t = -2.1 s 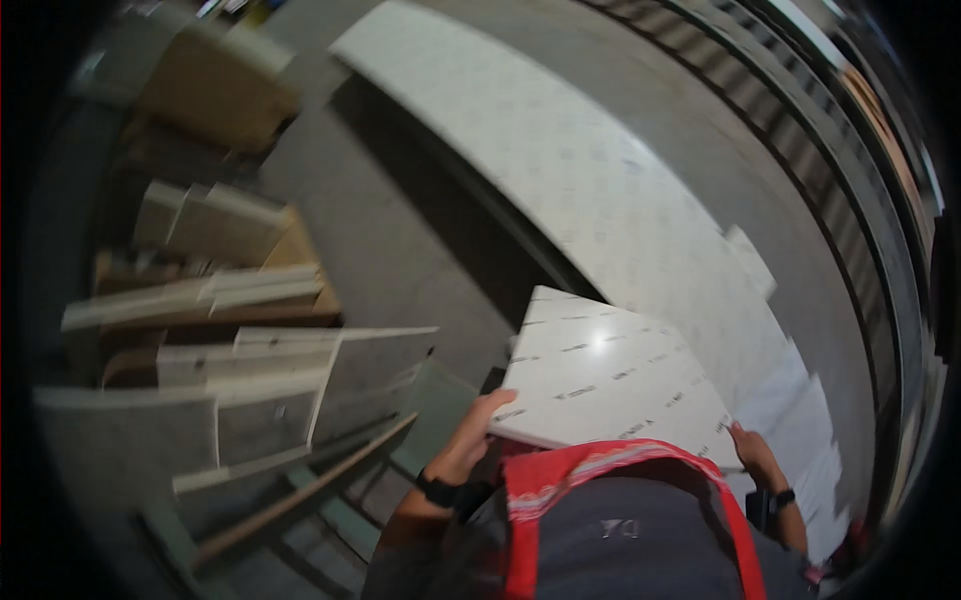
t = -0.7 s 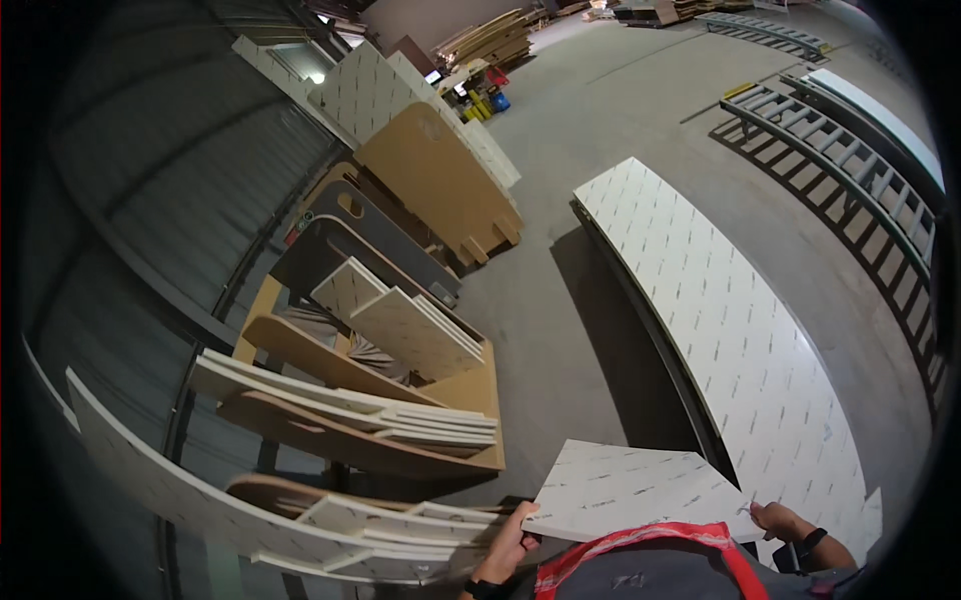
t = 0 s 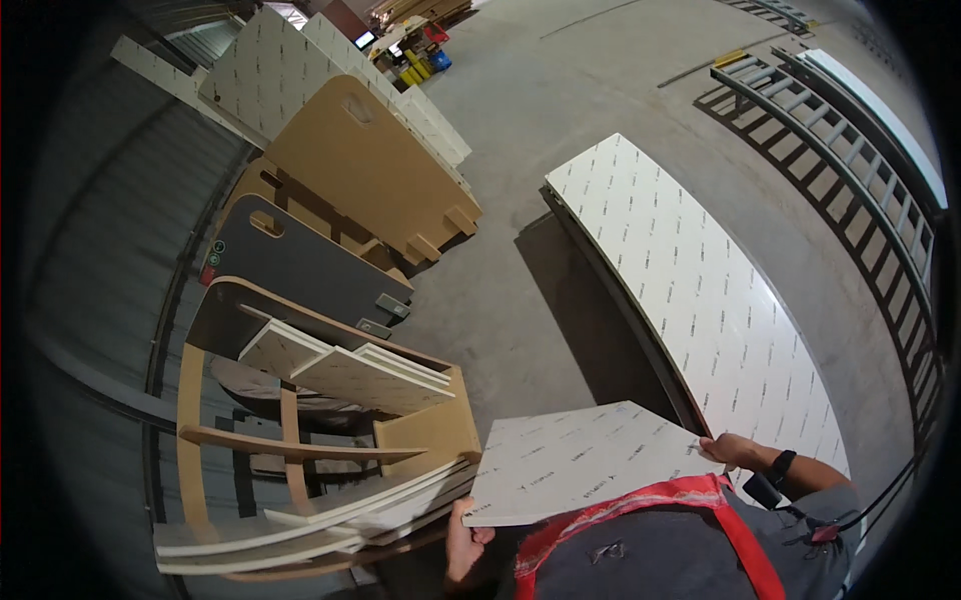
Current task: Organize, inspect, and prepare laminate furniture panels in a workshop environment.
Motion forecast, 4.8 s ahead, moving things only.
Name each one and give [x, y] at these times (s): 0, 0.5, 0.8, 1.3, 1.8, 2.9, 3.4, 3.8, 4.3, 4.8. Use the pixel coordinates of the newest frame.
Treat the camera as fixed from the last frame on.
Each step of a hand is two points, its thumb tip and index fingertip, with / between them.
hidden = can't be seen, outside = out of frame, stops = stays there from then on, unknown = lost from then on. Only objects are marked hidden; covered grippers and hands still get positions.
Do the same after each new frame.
small white laminate panel: [583, 457] [473, 217] [444, 129] [409, 74] [434, 72] [406, 89] [394, 110] [384, 133] [388, 120] [414, 106]
left hand: [469, 501]/[477, 515] [409, 319]/[414, 326] [387, 222]/[394, 231] [398, 157]/[398, 160] [433, 116]/[433, 120] [409, 133]/[417, 134] [390, 156]/[394, 160] [399, 129]/[403, 133] [444, 94]/[447, 98] [475, 76]/[478, 81]
right hand: [702, 441]/[717, 460] [618, 301]/[641, 325] [564, 214]/[587, 232] [523, 123]/[542, 133] [546, 99]/[557, 105] [473, 91]/[486, 91] [454, 117]/[466, 120] [433, 148]/[437, 146] [442, 144]/[448, 137] [476, 122]/[477, 126]

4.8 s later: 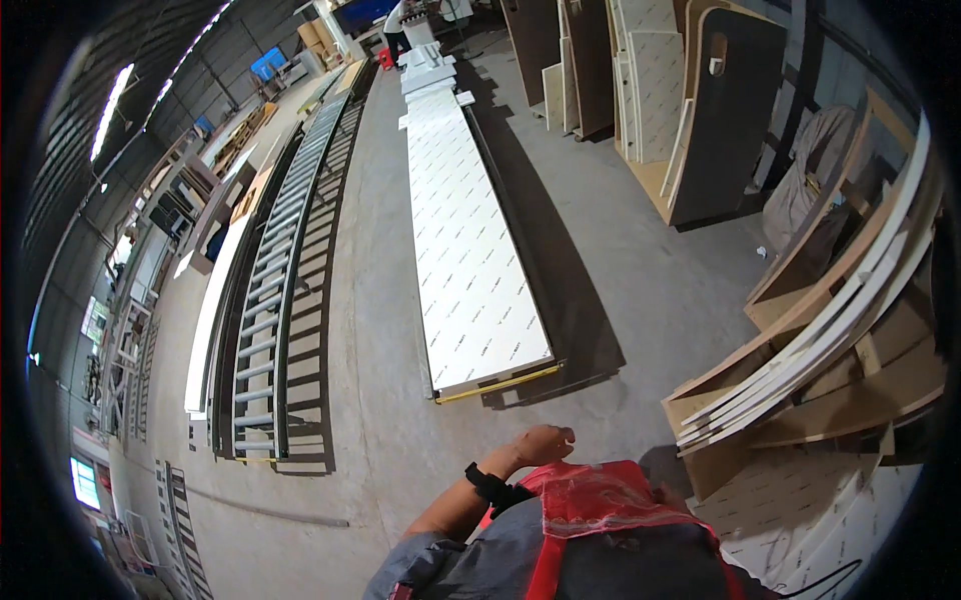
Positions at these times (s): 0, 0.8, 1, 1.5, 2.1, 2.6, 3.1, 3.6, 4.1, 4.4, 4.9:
left hand: [570, 451]/[572, 442] [490, 482]/[493, 469] [502, 480]/[498, 472] [519, 526]/[520, 525] [484, 563]/[482, 561] [461, 584]/[463, 580] [448, 542]/[448, 539] [430, 488]/[429, 482] [357, 463]/[359, 460] [302, 444]/[305, 443] [298, 351]/[303, 349]
right hand: [650, 495]/[653, 495] [621, 417]/[624, 427] [611, 401]/[615, 410] [584, 403]/[593, 407] [460, 454]/[473, 448] [470, 469]/[483, 469] [504, 417]/[514, 424] [530, 396]/[536, 403] [492, 392]/[496, 399] [399, 399]/[404, 407] [415, 382]/[419, 392]

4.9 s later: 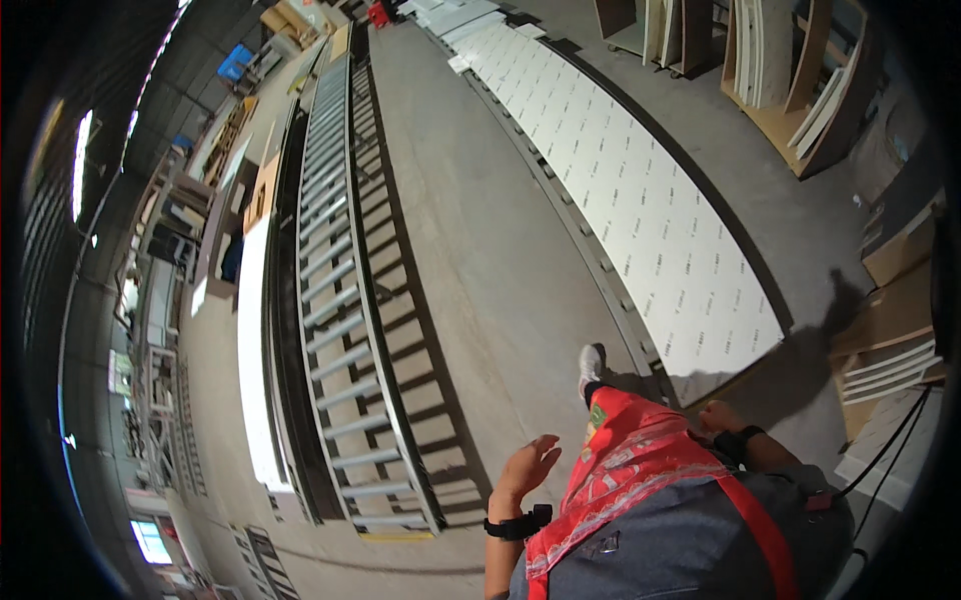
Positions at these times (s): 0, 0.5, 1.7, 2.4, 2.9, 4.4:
long white laminate panel: [623, 180] [623, 180] [623, 180] [574, 151] [583, 157] [554, 158]
left hand: [558, 451]/[555, 440] [472, 300]/[473, 296] [497, 127]/[500, 132] [526, 137]/[523, 143] [523, 132]/[520, 139] [508, 163]/[516, 175]
right hand: [699, 413]/[702, 423] [621, 262]/[621, 270] [579, 196]/[575, 203] [583, 201]/[577, 205] [577, 199]/[574, 207] [628, 136]/[640, 136]

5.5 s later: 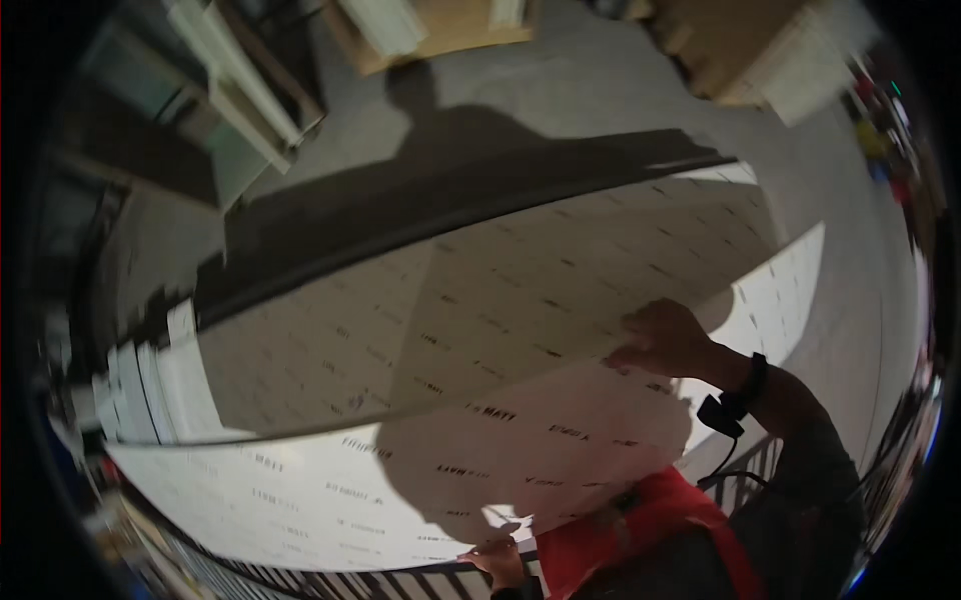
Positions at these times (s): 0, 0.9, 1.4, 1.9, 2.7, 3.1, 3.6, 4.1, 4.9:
long white laminate panel: [518, 450] [751, 492] [879, 472] hidden hidden hidden hidden hidden hidden
left hand: [456, 555]/[479, 524] [443, 474]/[510, 444] [664, 469]/[713, 458] [823, 421]/[820, 431] [885, 353]/[875, 377] [885, 336]/[873, 358] [882, 341]/[868, 361] [890, 330]/[880, 351] [907, 287]/[899, 303]

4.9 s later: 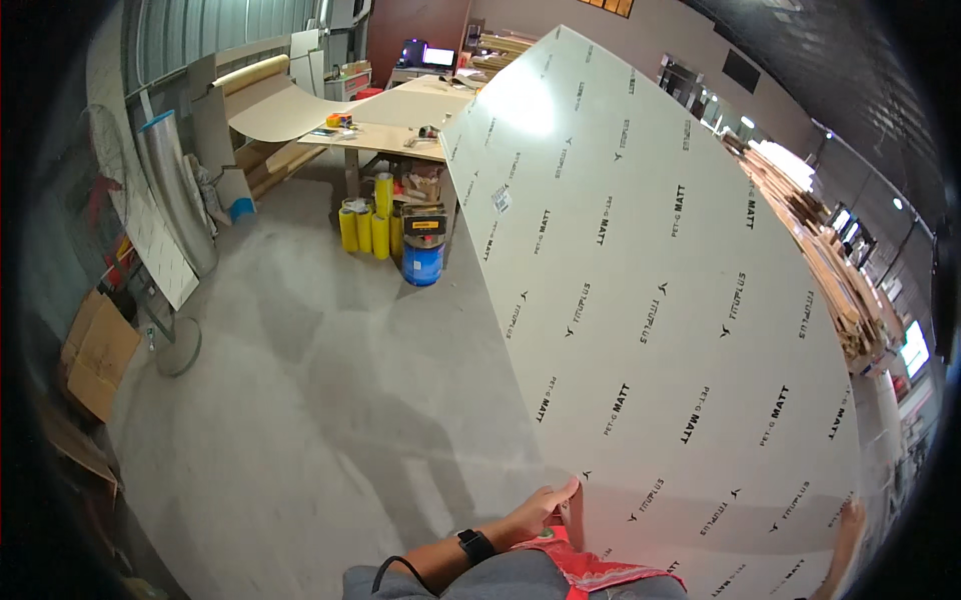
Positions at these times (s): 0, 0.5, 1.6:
long white laminate panel: [691, 375] [678, 294] [629, 195]
left hand: [573, 477]/[584, 501] [589, 379]/[602, 402] [584, 247]/[595, 266]

